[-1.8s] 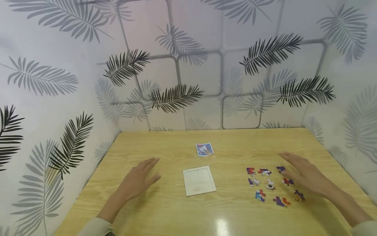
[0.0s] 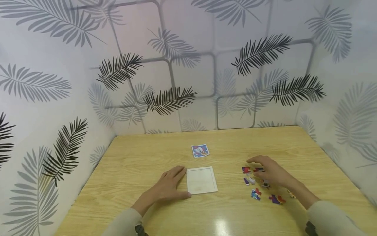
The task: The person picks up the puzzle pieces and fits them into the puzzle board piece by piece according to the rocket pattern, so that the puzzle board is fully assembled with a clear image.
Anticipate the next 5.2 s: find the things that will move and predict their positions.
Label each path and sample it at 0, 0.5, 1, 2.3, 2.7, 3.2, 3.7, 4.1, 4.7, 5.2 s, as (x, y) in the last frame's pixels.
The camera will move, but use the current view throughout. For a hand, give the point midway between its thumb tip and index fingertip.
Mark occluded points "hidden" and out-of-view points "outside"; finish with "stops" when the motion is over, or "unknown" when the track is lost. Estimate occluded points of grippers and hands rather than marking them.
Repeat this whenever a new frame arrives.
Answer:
red and purple corner puzzle piece: (246, 170) (246, 170) (247, 171) (232, 162) (224, 163) (215, 163) (205, 166) (199, 170) stops
right hand: (247, 163) (243, 167) (243, 167) (230, 160) (222, 160) (215, 160) (206, 164) (200, 167) (198, 168) (197, 169)

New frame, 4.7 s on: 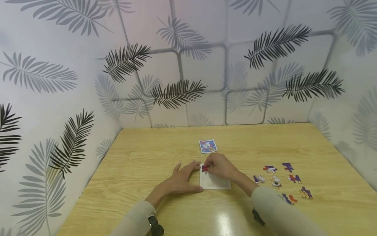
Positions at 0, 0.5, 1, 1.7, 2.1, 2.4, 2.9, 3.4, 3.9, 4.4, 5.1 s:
red, white and purple edge puzzle piece: (270, 168) (270, 168) (270, 168) (270, 168) (270, 168) (270, 168) (270, 168) (270, 168) (270, 168) (268, 166) (254, 160)
right hand: (206, 165) (204, 166) (214, 159) (232, 155) (243, 155) (252, 156) (262, 158) (266, 163) (265, 165) (263, 163) (250, 158)

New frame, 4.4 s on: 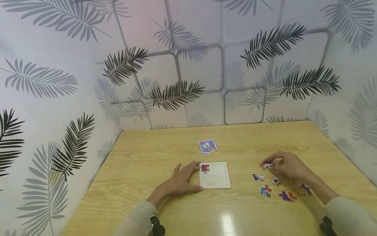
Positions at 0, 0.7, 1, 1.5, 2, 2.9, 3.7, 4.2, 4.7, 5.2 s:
red, white and purple edge puzzle piece: (266, 165) (253, 159) (244, 157) (228, 158) (221, 160) (212, 167) stops
right hand: (262, 161) (249, 157) (241, 155) (227, 156) (220, 158) (212, 164) (213, 165) (213, 162) (219, 159) (229, 159)

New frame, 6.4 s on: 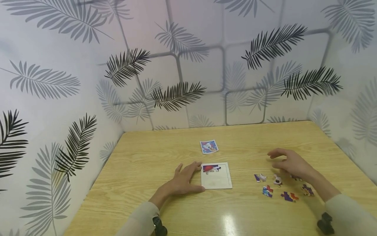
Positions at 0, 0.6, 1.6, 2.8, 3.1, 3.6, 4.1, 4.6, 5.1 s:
dark purple corner puzzle piece: (288, 165) (288, 165) (288, 164) (270, 161) (260, 161) (246, 161) (234, 164) (226, 166) (222, 168)
right hand: (264, 156) (276, 159) (280, 160) (263, 157) (255, 157) (243, 158) (232, 160) (224, 162) (221, 163)

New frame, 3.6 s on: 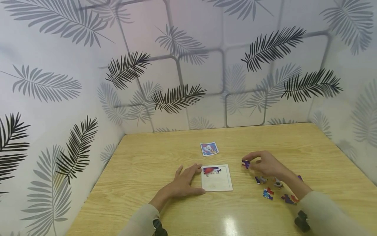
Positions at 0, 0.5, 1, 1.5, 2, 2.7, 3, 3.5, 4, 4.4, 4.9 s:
dark purple corner puzzle piece: (246, 163) (234, 166) (226, 168) (222, 170) stops
right hand: (243, 160) (232, 162) (225, 164) (221, 165) (222, 166) (222, 164) (226, 162) (235, 163) (243, 165) (249, 168) (255, 172)

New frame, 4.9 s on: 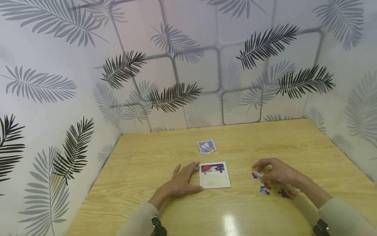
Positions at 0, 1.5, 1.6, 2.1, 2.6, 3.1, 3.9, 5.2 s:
white puzzle piece with purple edge: (257, 175) (256, 175) (256, 175) (255, 175) (251, 172) (234, 168) (212, 172) (207, 174)
right hand: (251, 169) (252, 171) (251, 171) (250, 171) (245, 168) (231, 164) (211, 168) (205, 172)

